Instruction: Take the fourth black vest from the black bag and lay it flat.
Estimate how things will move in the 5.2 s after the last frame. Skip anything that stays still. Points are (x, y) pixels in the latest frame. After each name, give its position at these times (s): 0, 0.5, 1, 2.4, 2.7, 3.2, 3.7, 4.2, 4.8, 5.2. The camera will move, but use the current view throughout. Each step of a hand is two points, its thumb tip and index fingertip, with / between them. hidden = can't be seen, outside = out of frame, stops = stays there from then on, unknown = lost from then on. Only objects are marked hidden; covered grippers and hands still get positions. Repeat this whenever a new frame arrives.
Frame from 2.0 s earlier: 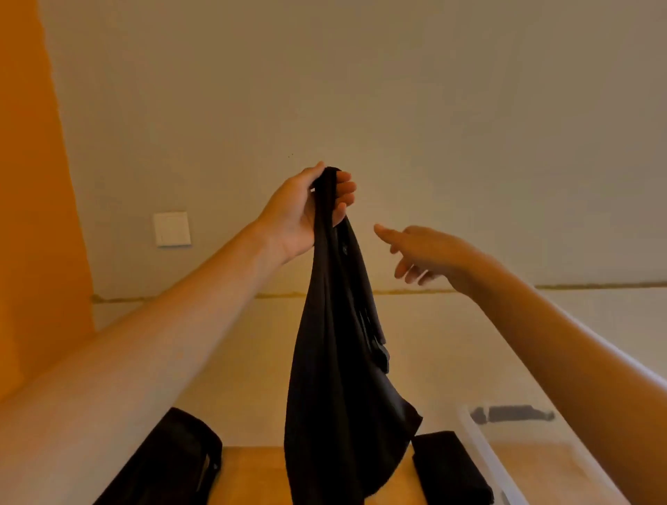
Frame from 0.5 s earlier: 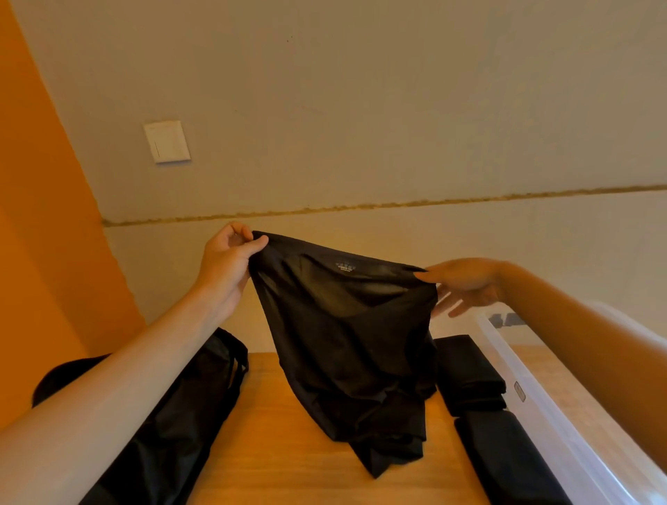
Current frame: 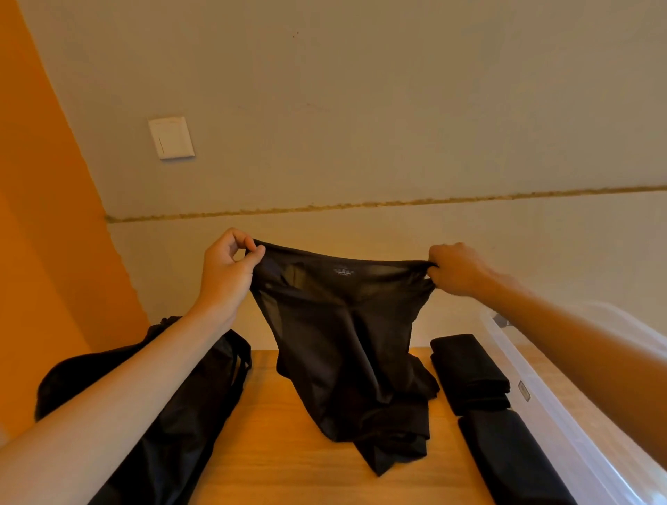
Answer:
black V-neck vest: (352, 349) (347, 349) (349, 312) (302, 30) (305, 36) (293, 57) hidden hidden (337, 419) (352, 445)
left hand: (260, 247)/(253, 252) (247, 247)/(238, 249) (240, 198)/(235, 174) outside outside outside outside unknown
right hand: (432, 268)/(433, 273) (412, 255)/(400, 254) (410, 205)/(410, 205) outside outside outside outside unknown

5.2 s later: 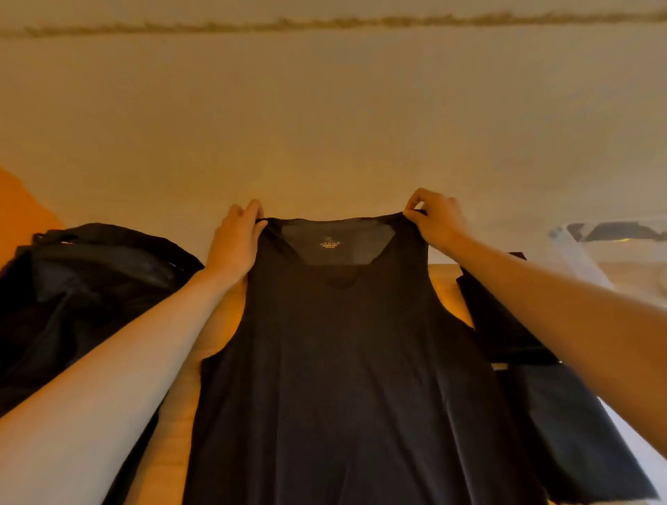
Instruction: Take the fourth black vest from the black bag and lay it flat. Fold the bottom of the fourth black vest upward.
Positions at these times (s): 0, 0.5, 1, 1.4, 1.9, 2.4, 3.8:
black V-neck vest: (349, 385) (345, 394) (342, 418) (336, 424) (341, 418) (340, 421) (349, 500)
left hand: (264, 217)/(258, 222) (276, 231)/(270, 225) (308, 435)/(281, 368) (242, 490)/(228, 400) outside/(256, 443) outside/(212, 492) outside
right hand: (408, 208)/(408, 211) (380, 226)/(386, 219) (369, 401)/(389, 345) (413, 448)/(423, 379) outside/(415, 442) outside/(458, 490) outside

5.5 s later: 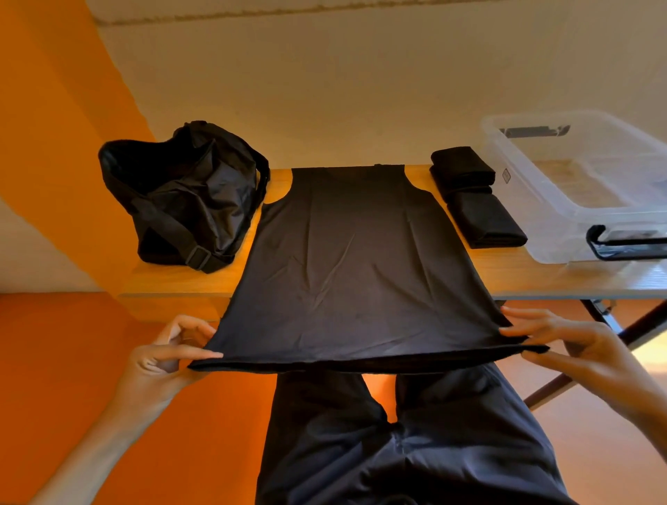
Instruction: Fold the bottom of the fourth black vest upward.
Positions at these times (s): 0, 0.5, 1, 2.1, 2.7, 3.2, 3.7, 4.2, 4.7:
black V-neck vest: hidden (357, 254) (356, 221) (358, 223) (354, 223) (354, 226) (353, 220) (356, 228) (354, 218)

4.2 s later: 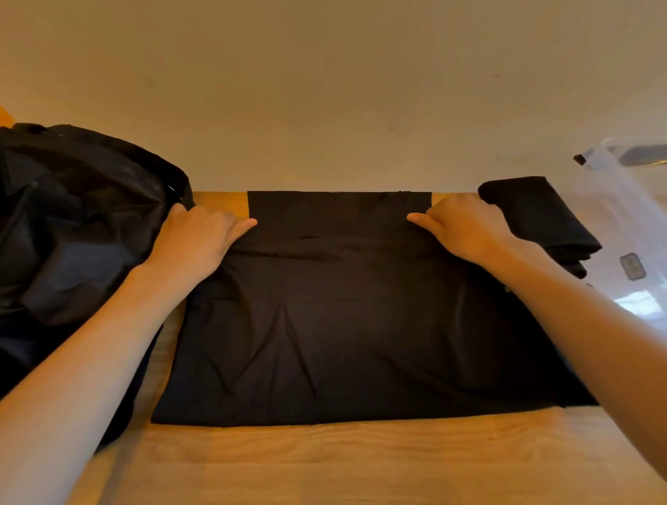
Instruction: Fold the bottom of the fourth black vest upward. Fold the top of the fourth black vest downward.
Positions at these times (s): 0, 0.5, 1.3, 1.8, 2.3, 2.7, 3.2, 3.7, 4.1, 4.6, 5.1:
black V-neck vest: (352, 312) (350, 312) (346, 311) (344, 314) (349, 322) (346, 354) (347, 357) (351, 376) (348, 368) (348, 359) (349, 359)
left hand: (251, 221)/(222, 240) (271, 236)/(249, 215) (288, 276)/(254, 230) (303, 281)/(274, 232) (272, 308)/(242, 254) (266, 351)/(232, 283) (291, 364)/(249, 293) (286, 381)/(249, 306) (263, 204)/(258, 192) (270, 207)/(261, 204) (277, 212)/(273, 203)
right hand: (409, 212)/(442, 238) (408, 225)/(419, 206) (384, 267)/(405, 227) (349, 283)/(367, 236) (418, 300)/(435, 252) (421, 344)/(439, 283) (421, 345)/(439, 285) (433, 372)/(448, 307) (415, 200)/(415, 180) (391, 206)/(396, 197) (389, 205)/(396, 200)

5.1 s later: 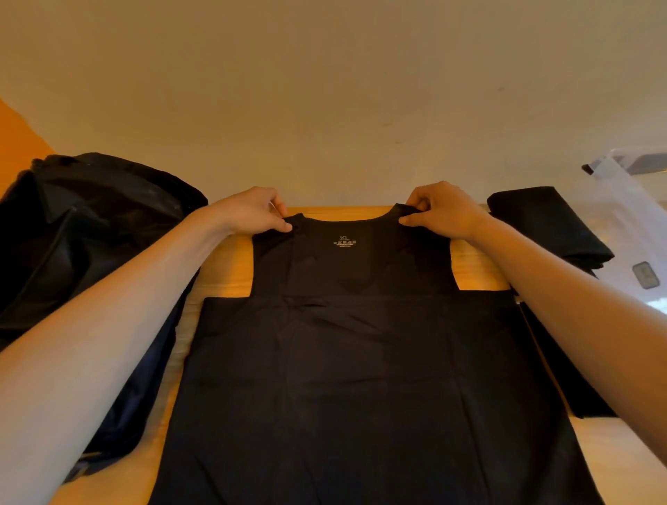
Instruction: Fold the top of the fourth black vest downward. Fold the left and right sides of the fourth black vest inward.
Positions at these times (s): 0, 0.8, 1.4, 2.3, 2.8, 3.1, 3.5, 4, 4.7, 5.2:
black V-neck vest: (363, 370) (374, 410) (370, 415) (366, 407) (369, 407) (371, 408) (376, 397) (377, 395) (371, 362) (377, 363)
left hand: (291, 226)/(286, 218) (270, 302)/(257, 294) (268, 422)/(266, 403) (314, 348)/(285, 276) (304, 359)/(275, 293) (302, 402)/(265, 339) (306, 372)/(283, 305) (316, 370)/(273, 310) (328, 302)/(333, 246) (333, 282)/(330, 231)
right hand: (399, 218)/(405, 212) (450, 269)/(457, 258) (451, 419)/(436, 390) (370, 336)/(393, 273) (406, 341)/(419, 283) (415, 369)/(424, 303) (424, 375)/(444, 310) (429, 395)/(431, 319) (409, 420)/(438, 346) (410, 430)/(412, 345)

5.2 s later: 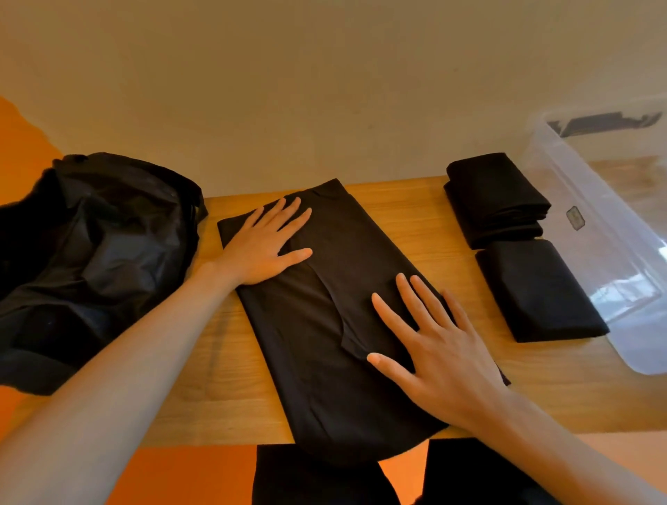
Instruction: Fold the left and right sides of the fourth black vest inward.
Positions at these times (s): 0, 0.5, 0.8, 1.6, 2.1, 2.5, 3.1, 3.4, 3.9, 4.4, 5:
black V-neck vest: (349, 312) (339, 316) (343, 316) (346, 325) (346, 328) (347, 328) (368, 298) (377, 283) (387, 280) (393, 279) (390, 275)
left hand: (310, 249)/(308, 208) (259, 226)/(239, 204) (276, 317)/(244, 291) (328, 447)/(319, 460) (325, 457)/(317, 486) (332, 464)/(319, 492) (406, 415)/(401, 417) (461, 382)/(458, 382) (502, 379)/(499, 378) (512, 372)/(512, 378) (488, 339)/(464, 296)
right hand: (370, 355)/(374, 291) (311, 299)/(321, 242) (274, 255)/(274, 214) (220, 231)/(231, 216) (213, 231)/(219, 227) (220, 225)/(234, 223) (263, 163)/(261, 156) (307, 155)/(306, 147) (339, 152)/(337, 143) (350, 160)/(348, 150) (336, 168)/(333, 163)

